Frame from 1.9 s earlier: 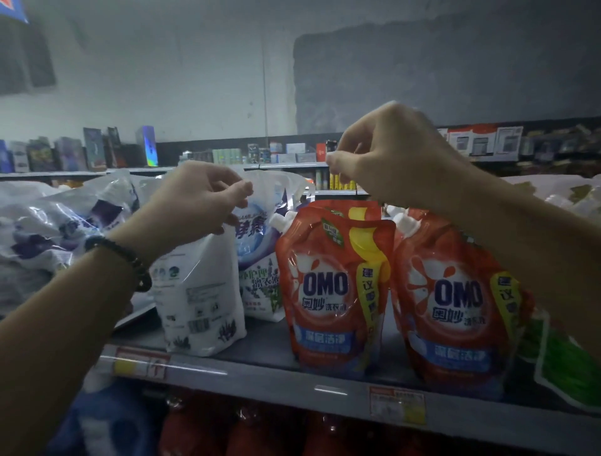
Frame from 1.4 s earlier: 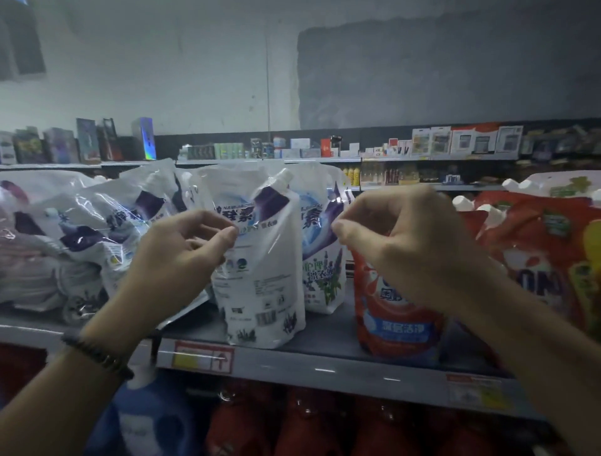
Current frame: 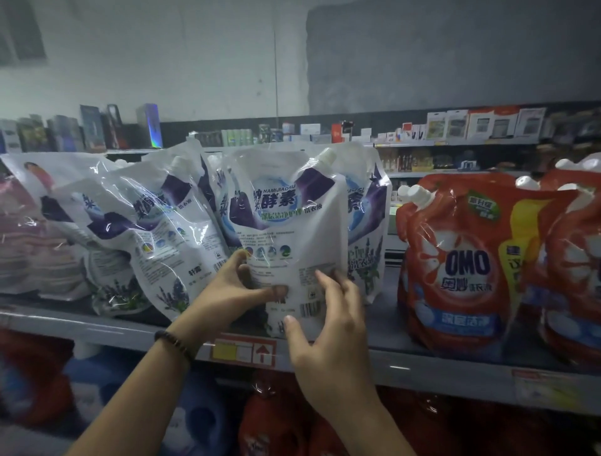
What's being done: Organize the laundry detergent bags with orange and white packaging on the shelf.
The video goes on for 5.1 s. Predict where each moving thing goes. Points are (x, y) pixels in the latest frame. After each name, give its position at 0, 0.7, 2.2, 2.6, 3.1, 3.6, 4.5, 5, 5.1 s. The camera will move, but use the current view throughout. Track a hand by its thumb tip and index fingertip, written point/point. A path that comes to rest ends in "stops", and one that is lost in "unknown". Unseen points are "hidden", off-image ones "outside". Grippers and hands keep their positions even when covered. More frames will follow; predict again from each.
white and purple detergent pouch: (289, 240) (290, 238) (258, 231) (272, 240) (285, 229) (298, 236) (328, 240) stops
left hand: (284, 298)/(271, 265) (290, 282)/(283, 255) (270, 278)/(243, 259) (270, 273)/(248, 231) unknown
right hand: (288, 315)/(315, 267) (265, 313)/(324, 259) (248, 311)/(288, 246) (249, 297)/(308, 234) (242, 243)/(295, 215) (311, 209)/(305, 235) (364, 216)/(343, 220) (346, 326)/(346, 289) (351, 327)/(345, 287)

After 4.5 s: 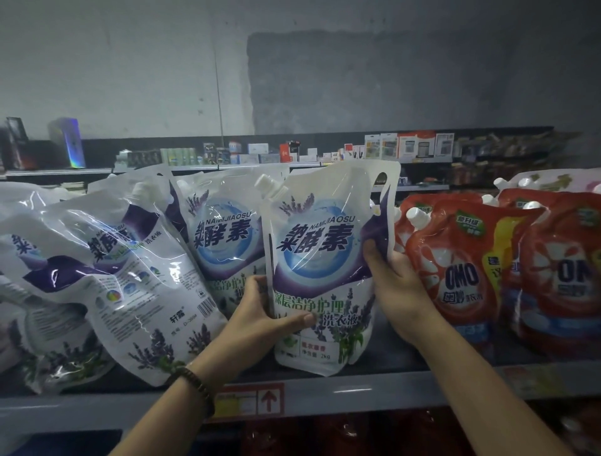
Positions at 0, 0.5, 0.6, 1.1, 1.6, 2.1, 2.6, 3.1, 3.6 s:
white and purple detergent pouch: (324, 265) (324, 265) (324, 267) (323, 266) (333, 268) (340, 272) (344, 274) stops
left hand: (314, 324)/(285, 285) (313, 328)/(284, 284) (312, 342)/(285, 284) (327, 349)/(284, 286) (352, 347)/(290, 299) (364, 355)/(295, 304) (338, 352)/(289, 294) (233, 332)/(217, 315) (60, 338)/(58, 303)
right hand: (366, 239)/(345, 245) (358, 354)/(353, 315) (362, 354)/(351, 313) (369, 333)/(353, 322) (372, 326)/(367, 316) (378, 335)/(375, 314) (384, 313)/(387, 287) (294, 331)/(297, 310) (177, 345)/(189, 312)

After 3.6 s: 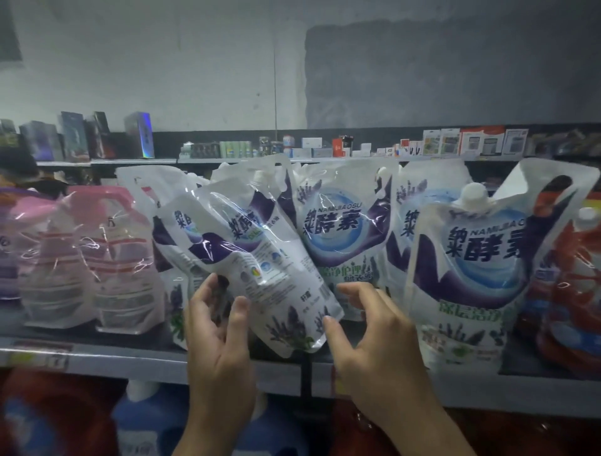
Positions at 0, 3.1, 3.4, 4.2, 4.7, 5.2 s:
white and purple detergent pouch: (261, 263) (287, 245) (294, 248) (321, 252) stops
right hand: (325, 320)/(334, 292) (295, 215)/(295, 241) (312, 205)/(313, 235) (361, 205)/(346, 210) (378, 199)/(365, 215) (364, 265)/(369, 242)

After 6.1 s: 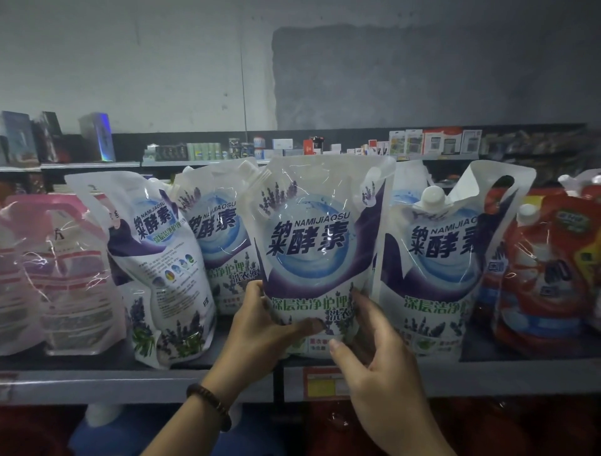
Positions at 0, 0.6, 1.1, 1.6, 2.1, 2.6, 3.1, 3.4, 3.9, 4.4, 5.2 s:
white and purple detergent pouch: (315, 258) (319, 258) (327, 254) stops
white and purple detergent pouch: (160, 268) (160, 268) (160, 268) (160, 268) (138, 269) (158, 260) (169, 262) (195, 263) (205, 263) (203, 263) (210, 264)
left hand: (322, 328)/(283, 296) (330, 328)/(281, 286) (251, 315)/(240, 295) (81, 319)/(89, 298) (55, 280)/(109, 258) (90, 274)/(135, 251) (82, 270)/(150, 248) (161, 293)/(152, 258) (177, 326)/(182, 281) (180, 329)/(172, 286) (191, 333)/(166, 287)
right hand: (332, 338)/(351, 286) (343, 337)/(356, 301) (285, 344)/(289, 318) (146, 315)/(161, 292) (85, 253)/(138, 211) (116, 248)/(143, 245) (154, 237)/(154, 265) (194, 233)/(182, 266) (222, 228)/(206, 246) (204, 242)/(214, 247) (209, 331)/(234, 292)

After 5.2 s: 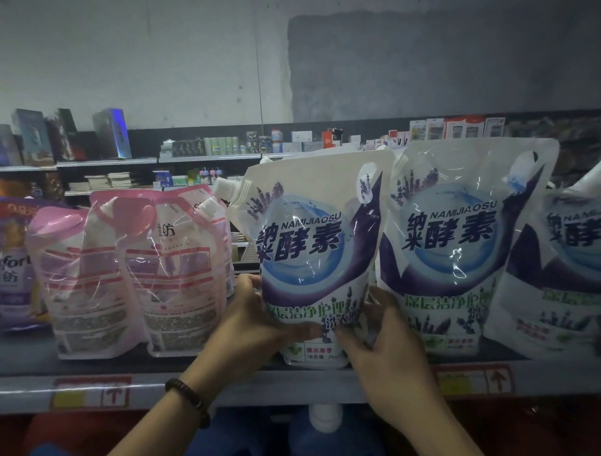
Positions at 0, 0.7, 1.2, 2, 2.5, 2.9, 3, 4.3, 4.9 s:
white and purple detergent pouch: (318, 222) (318, 222) (318, 222) (318, 222) (318, 222) (301, 167) (300, 166) (309, 161) (297, 167)
left hand: (321, 331)/(275, 284) (328, 335)/(279, 289) (294, 290)/(267, 270) (243, 138)/(235, 143) (276, 167)/(273, 160) (274, 180)/(269, 185) (274, 180)/(272, 187) (273, 171)/(276, 180) (270, 147)/(260, 163)
right hand: (335, 329)/(354, 288) (344, 328)/(358, 306) (377, 272)/(380, 266) (357, 107)/(369, 123) (321, 149)/(328, 149) (318, 158)/(326, 161) (320, 157)/(328, 160) (331, 153)/(335, 156) (318, 134)/(331, 148)

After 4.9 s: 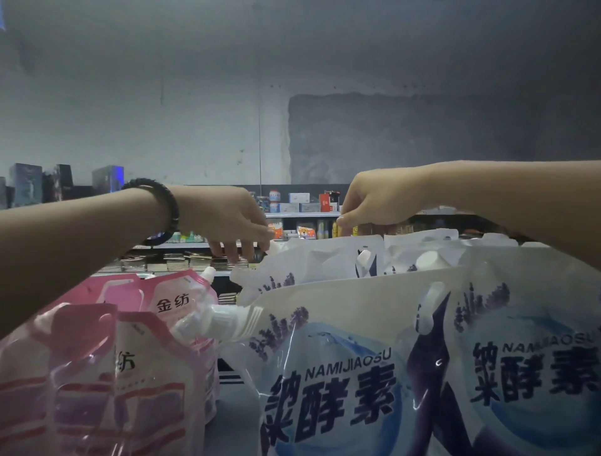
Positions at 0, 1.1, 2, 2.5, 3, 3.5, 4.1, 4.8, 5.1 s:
left hand: (275, 232)/(262, 250) (283, 256)/(293, 256) (280, 252)/(297, 256) (287, 247)/(297, 254) (273, 226)/(277, 233) (263, 218)/(266, 226) (78, 343)/(83, 338) outside outside/(32, 450)
right hand: (333, 218)/(348, 235) (327, 244)/(316, 236) (336, 242)/(337, 245) (341, 250)/(341, 253) (330, 206)/(333, 216) (319, 200)/(327, 219) (188, 260)/(198, 285) outside outside/(157, 438)

